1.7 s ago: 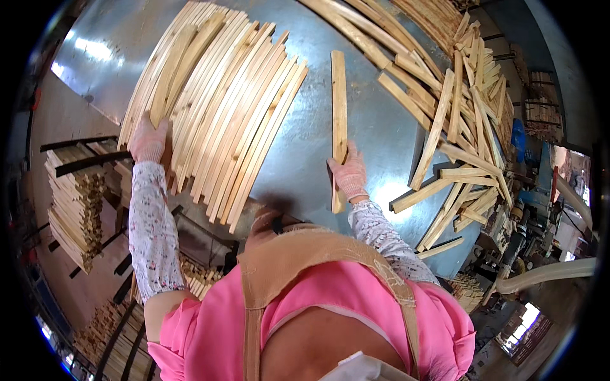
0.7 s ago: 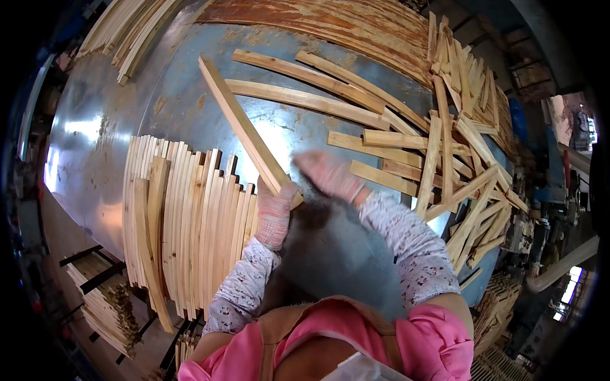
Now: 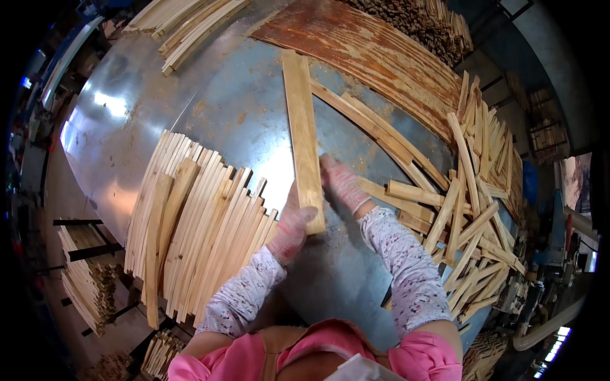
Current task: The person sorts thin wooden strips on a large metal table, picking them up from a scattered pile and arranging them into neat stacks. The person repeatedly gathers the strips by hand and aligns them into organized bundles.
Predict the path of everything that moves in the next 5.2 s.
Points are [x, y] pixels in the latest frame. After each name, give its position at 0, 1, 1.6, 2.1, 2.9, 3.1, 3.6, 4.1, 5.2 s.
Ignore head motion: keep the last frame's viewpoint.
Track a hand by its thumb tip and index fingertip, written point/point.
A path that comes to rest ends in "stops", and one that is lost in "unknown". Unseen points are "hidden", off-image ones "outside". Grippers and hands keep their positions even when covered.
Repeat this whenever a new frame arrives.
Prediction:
flat pale wooden strip: [305, 143] [246, 49] stops
pale wooden strip: [295, 138] [245, 55] stops
knotty golden wooden strip: [367, 124] [362, 138] [334, 171] [300, 153] [273, 38] [282, 110] [274, 275] stops
reddish tan wooden strip: [396, 138] [396, 138] [380, 139] [436, 166] [365, 192] [367, 207] [342, 288] [340, 351] [363, 283]
light wooden slat: hidden hidden hidden hidden hidden hidden [394, 267] [390, 275] [401, 374]
left hand: [312, 208]/[309, 178] [252, 119]/[246, 94] [326, 198]/[333, 197] [274, 171]/[307, 164] [254, 79]/[244, 76] [274, 144]/[269, 144] [262, 317]/[250, 301] [317, 330]/[317, 312] [379, 265]/[370, 258]
right hand: [323, 168]/[323, 159] [401, 200]/[412, 188] [403, 171]/[409, 159] [428, 161]/[416, 164] [356, 242]/[360, 229] [362, 233]/[360, 227] [342, 271]/[336, 261] [378, 312]/[383, 297] [403, 375]/[401, 376]

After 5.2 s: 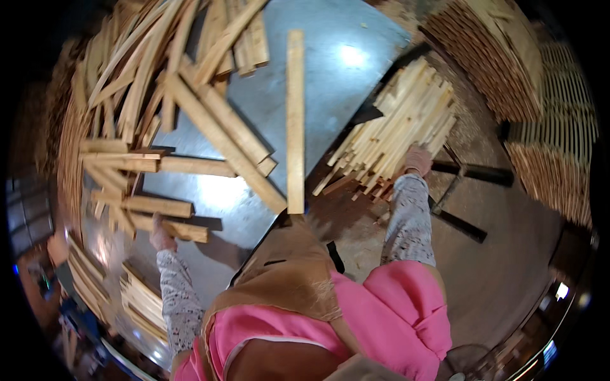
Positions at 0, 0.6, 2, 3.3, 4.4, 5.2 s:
reddish tan wooden strip: [172, 229] [188, 281] [164, 314] [168, 326] stops
long straight pale wooden strip: [295, 122] [316, 117] [191, 290] [191, 290] [191, 290] hidden
small bunch of pale wooden strips: hidden hidden [111, 203] [140, 255] [135, 252] [99, 260]
tan wooden strip: hidden hidden hidden [133, 208] [135, 207] [103, 244]
left hand: [156, 215]/[160, 214] [219, 304]/[211, 302] [194, 333]/[182, 337] [163, 254]/[160, 248] [166, 262]/[159, 253] [114, 263]/[117, 257]
right hand: [415, 140]/[420, 141] [273, 128]/[290, 102] [132, 201]/[125, 177] [161, 228]/[144, 213] [140, 220]/[142, 209] [163, 176]/[150, 156]

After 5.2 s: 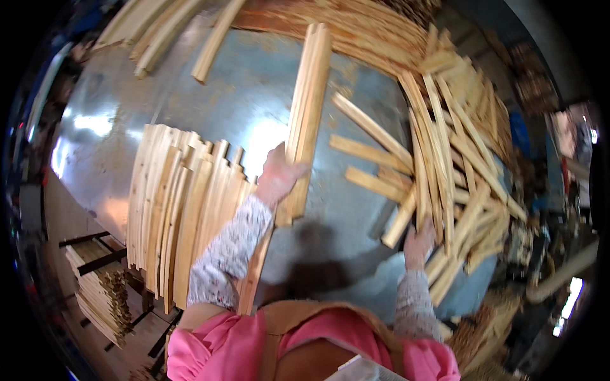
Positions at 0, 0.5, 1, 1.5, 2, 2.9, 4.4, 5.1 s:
small bunch of pale wooden strips: [300, 124] [216, 39] [216, 57] [216, 57] hidden hidden hidden hidden
tan wooden strip: [314, 124] [220, 42] [222, 56] [222, 56] hidden hidden hidden hidden
wide yellowish wooden strip: [379, 186] [379, 186] [356, 221] [303, 208] [235, 244] [199, 223] [178, 242] [163, 233]
long tan wooden strip: hidden hidden [444, 297] [414, 246] [263, 250] [267, 263] [268, 276] [267, 272]
left hand: [302, 161]/[291, 148] [228, 72]/[221, 64] [322, 230]/[323, 201] [294, 238]/[289, 227] [242, 272]/[239, 260] [193, 254]/[185, 250] [161, 235]/[135, 215] [248, 287]/[229, 272]
right hand: [412, 229]/[429, 215] [418, 233]/[428, 221] [394, 237]/[396, 222] [423, 193]/[434, 179] [270, 273]/[273, 255] [274, 255]/[283, 252] [181, 235]/[185, 225] [254, 189]/[257, 172]

